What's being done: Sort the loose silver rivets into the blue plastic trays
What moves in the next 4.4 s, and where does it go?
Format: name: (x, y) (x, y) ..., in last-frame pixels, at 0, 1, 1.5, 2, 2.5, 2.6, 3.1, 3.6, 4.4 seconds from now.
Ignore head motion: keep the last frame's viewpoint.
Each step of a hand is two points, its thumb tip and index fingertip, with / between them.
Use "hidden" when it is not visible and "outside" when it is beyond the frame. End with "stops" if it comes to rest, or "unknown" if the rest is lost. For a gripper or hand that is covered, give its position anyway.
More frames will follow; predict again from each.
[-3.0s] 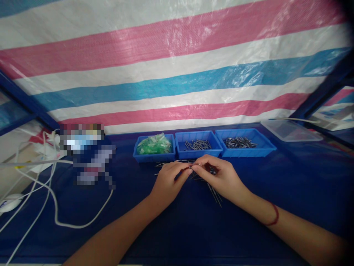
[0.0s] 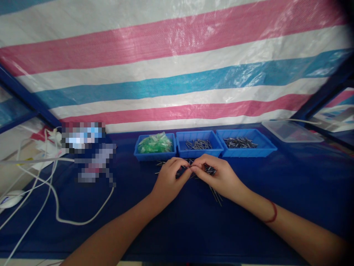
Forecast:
silver rivet: hidden hidden hidden hidden hidden (185, 171) (192, 170) (191, 170) (217, 137)
left hand: (191, 170)/(190, 170) (175, 173)/(174, 171) (181, 173)/(185, 169) (165, 190)/(166, 185) (176, 175)/(179, 177) (181, 172)/(184, 174) (191, 171)/(190, 173) (196, 175)/(194, 175) (189, 175)/(190, 168)
right hand: (194, 168)/(196, 171) (227, 138)/(230, 139) (203, 157)/(202, 155) (198, 164)/(197, 165) (193, 177)/(191, 174) (191, 183)/(189, 176) (195, 172)/(195, 175) (195, 171)/(193, 172) (223, 141)/(223, 144)

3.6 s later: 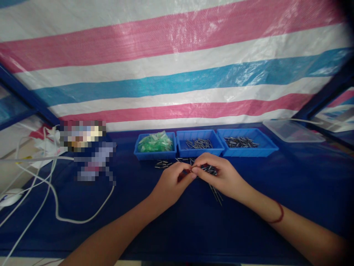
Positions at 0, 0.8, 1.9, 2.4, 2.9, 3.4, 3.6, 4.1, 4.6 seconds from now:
silver rivet: (191, 169) (218, 136) hidden hidden hidden hidden hidden hidden hidden
silver rivet: hidden hidden hidden (189, 166) (191, 166) (192, 164) (196, 158) hidden hidden
left hand: (196, 175)/(195, 174) (189, 175)/(190, 167) (185, 173)/(189, 170) (188, 168)/(193, 161) (191, 169)/(190, 171) (187, 166)/(190, 164) (189, 168)/(191, 166) (192, 180)/(191, 175) (189, 171)/(187, 173)
right hand: (195, 170)/(193, 171) (224, 141)/(224, 143) (196, 170)/(196, 172) (189, 177)/(187, 178) (192, 174)/(192, 177) (194, 169)/(194, 169) (203, 157)/(203, 158) (232, 138)/(234, 137) (193, 175)/(191, 177)

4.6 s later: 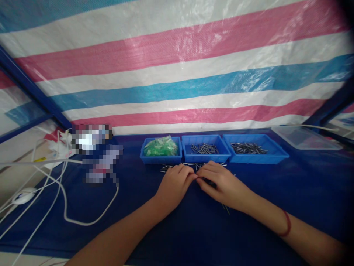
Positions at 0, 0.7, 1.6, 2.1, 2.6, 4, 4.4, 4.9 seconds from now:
silver rivet: hidden hidden hidden hidden hidden (196, 174) (212, 149) hidden
left hand: (195, 177)/(194, 178) (192, 172)/(194, 171) (188, 180)/(191, 177) (189, 183)/(194, 178) (190, 181)/(195, 180) (199, 179)/(198, 177) (196, 181)/(194, 167) (192, 182)/(192, 183)
right hand: (199, 180)/(198, 183) (196, 177)/(192, 178) (241, 142)/(243, 139) unknown

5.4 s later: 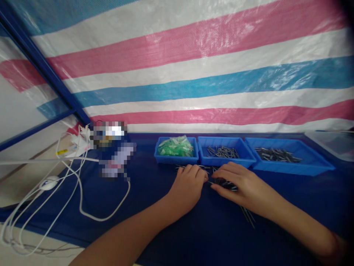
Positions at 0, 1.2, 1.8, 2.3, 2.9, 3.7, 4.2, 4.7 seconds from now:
left hand: (204, 180)/(206, 182) (211, 173)/(214, 171) (179, 169)/(177, 172) (193, 180)/(193, 174) (203, 178)/(203, 177) (207, 178)/(209, 176) (211, 178)/(208, 180) (208, 172)/(207, 174)
right hand: (214, 186)/(213, 182) (220, 171)/(219, 170) (264, 143)/(266, 140) (220, 177)/(216, 175) (212, 183)/(209, 182) (216, 177)/(214, 179) (216, 174)/(216, 177) (219, 173)/(216, 174)

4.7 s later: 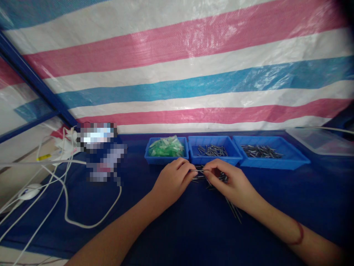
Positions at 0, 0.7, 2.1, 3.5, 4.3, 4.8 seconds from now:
left hand: (196, 172)/(196, 174) (198, 185)/(198, 179) (197, 173)/(197, 174) (197, 172)/(198, 174) stops
right hand: (206, 172)/(204, 174) (258, 142)/(262, 146) (208, 172)/(206, 172) (205, 173)/(203, 174) (204, 173)/(201, 175) (202, 175)/(198, 177)

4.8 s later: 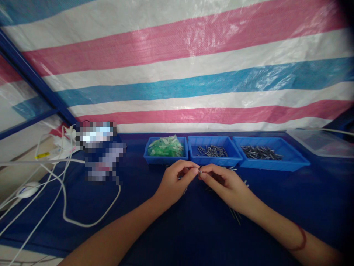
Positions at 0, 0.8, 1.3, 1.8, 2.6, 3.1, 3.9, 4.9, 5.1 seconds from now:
left hand: (196, 170)/(199, 170) (199, 183)/(196, 175) (197, 192)/(192, 183) (193, 182)/(194, 181) (186, 179)/(185, 179) (198, 174)/(199, 177) (207, 180)/(206, 183) (197, 183)/(200, 180) (185, 176)/(189, 170)
right hand: (201, 176)/(197, 178) (247, 143)/(247, 144) (264, 138)/(261, 141) (208, 182)/(218, 196) (202, 182)/(207, 190) (203, 177)/(200, 178) (205, 177)/(203, 177) (261, 142)/(266, 149) (252, 142)/(252, 147)

